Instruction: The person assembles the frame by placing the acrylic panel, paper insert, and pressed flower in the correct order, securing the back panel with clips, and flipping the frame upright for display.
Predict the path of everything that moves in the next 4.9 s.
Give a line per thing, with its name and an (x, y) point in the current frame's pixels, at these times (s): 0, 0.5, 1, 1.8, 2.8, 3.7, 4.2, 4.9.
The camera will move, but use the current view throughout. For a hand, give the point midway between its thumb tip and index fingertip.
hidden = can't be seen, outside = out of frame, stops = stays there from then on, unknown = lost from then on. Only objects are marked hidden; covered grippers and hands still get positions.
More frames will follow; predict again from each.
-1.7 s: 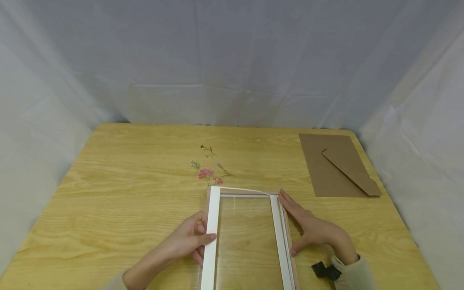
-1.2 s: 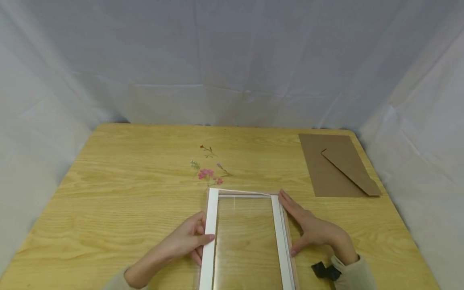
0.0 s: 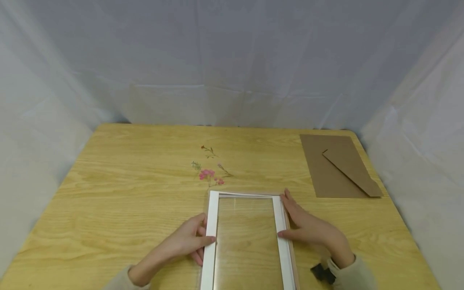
left hand: (210, 232) (210, 232) (211, 232) (210, 218) (218, 221) (213, 224) (217, 224) (213, 225)

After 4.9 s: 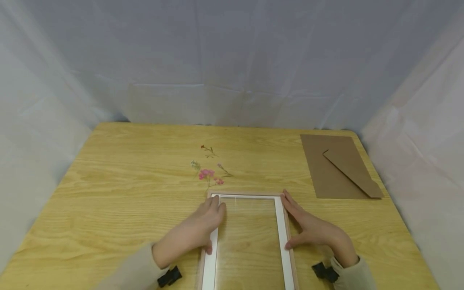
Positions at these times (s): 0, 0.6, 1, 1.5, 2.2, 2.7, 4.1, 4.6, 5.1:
left hand: (212, 226) (213, 230) (213, 252) (210, 253) (206, 253) (210, 252) (203, 199) (203, 172) (203, 176)

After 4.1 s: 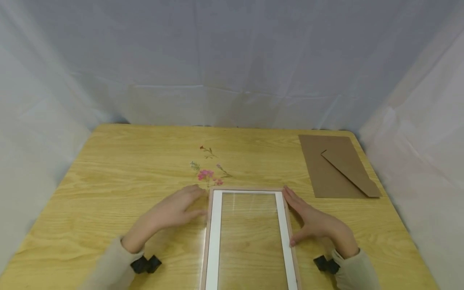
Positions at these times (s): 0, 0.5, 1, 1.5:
left hand: (202, 198) (202, 173) (202, 176) (201, 171)

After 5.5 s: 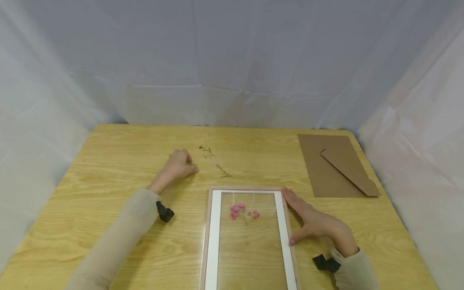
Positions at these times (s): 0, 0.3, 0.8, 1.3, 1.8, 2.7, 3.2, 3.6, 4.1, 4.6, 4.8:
white-green pressed flower sprig: (191, 165) (190, 165) (189, 165) (191, 169) (211, 195) (239, 252) (239, 258) stops
left hand: (190, 165) (190, 165) (189, 166) (188, 164) (207, 185) (234, 243) (233, 250) (232, 248) (229, 211) (221, 170) (219, 165)

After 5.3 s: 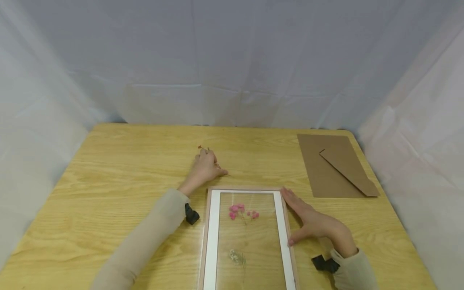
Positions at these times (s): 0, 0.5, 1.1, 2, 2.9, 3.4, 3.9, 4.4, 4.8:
purple pressed flower stem: (223, 173) (222, 172) (224, 172) (256, 207) (268, 230) stops
left hand: (217, 168) (216, 167) (212, 167) (245, 196) (265, 219) (259, 218) (255, 239) (230, 179) (201, 146)

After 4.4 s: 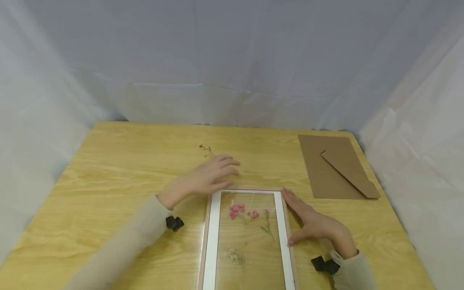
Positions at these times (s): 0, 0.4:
left hand: (231, 178) (203, 145)

